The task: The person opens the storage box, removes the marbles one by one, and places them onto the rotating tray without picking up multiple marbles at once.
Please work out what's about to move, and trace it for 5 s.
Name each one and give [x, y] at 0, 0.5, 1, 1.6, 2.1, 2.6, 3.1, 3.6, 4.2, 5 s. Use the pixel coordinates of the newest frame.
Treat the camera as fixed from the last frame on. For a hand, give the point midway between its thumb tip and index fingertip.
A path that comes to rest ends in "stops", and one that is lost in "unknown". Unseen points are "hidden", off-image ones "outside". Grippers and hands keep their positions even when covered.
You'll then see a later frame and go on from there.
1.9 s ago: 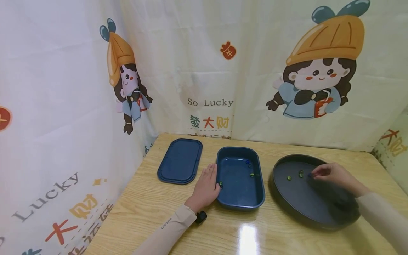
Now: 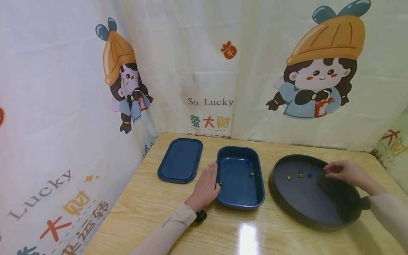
right hand: [328, 176] [318, 160] [291, 153] [262, 153] [238, 164] [225, 173] [222, 180] [221, 183] [220, 183] [222, 177]

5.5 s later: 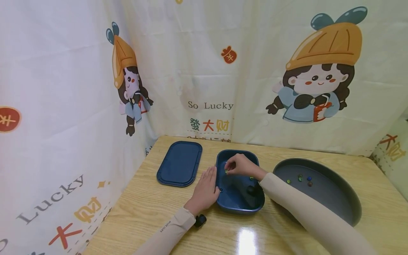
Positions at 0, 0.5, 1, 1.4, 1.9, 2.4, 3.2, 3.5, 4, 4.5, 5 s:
green glass marble: [227, 172] [240, 167] [259, 169] [277, 171] [292, 171] [288, 172] [284, 172] stops
right hand: [226, 174] [240, 170] [260, 170] [278, 174] [294, 175] [289, 173] [286, 175] [287, 175] [287, 173] [293, 168] [280, 161]

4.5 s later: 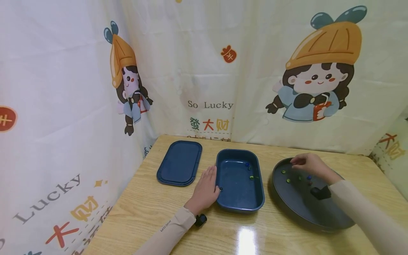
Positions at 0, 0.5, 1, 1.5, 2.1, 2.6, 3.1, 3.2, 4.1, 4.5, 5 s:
clear bluish marble: [221, 189] [221, 189] [221, 189] [221, 189] [221, 189] [221, 189] [221, 188] [221, 188] [224, 183] [230, 174] [244, 166]
right hand: [293, 167] [280, 160] [252, 159] [230, 167] [221, 179] [221, 185] [220, 189] [220, 189] [223, 184] [230, 176] [243, 168]

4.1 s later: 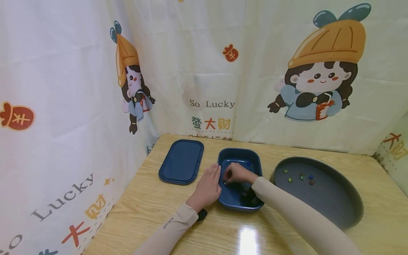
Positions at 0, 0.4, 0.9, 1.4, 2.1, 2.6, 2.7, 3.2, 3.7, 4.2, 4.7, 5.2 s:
clear bluish marble: [226, 182] [231, 173] [245, 165] [266, 161] [282, 170] [284, 178] [284, 180] [282, 190] [283, 194] stops
right hand: [224, 183] [231, 174] [244, 167] [267, 163] [285, 173] [286, 182] [286, 183] [285, 193] [286, 198] [286, 199] [295, 188] [322, 173]

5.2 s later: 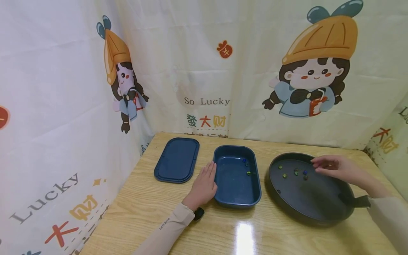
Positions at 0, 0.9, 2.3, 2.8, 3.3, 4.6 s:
right hand: [316, 169] [340, 170] [347, 180] stops

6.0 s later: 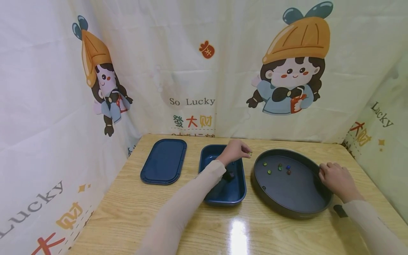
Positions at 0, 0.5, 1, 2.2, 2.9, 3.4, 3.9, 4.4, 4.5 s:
green glass marble: [250, 154] [279, 161] [299, 172] [301, 197] stops
left hand: [252, 156] [283, 163] [303, 175] [304, 202] [306, 182] [276, 155] [246, 148] [238, 155] [237, 157]

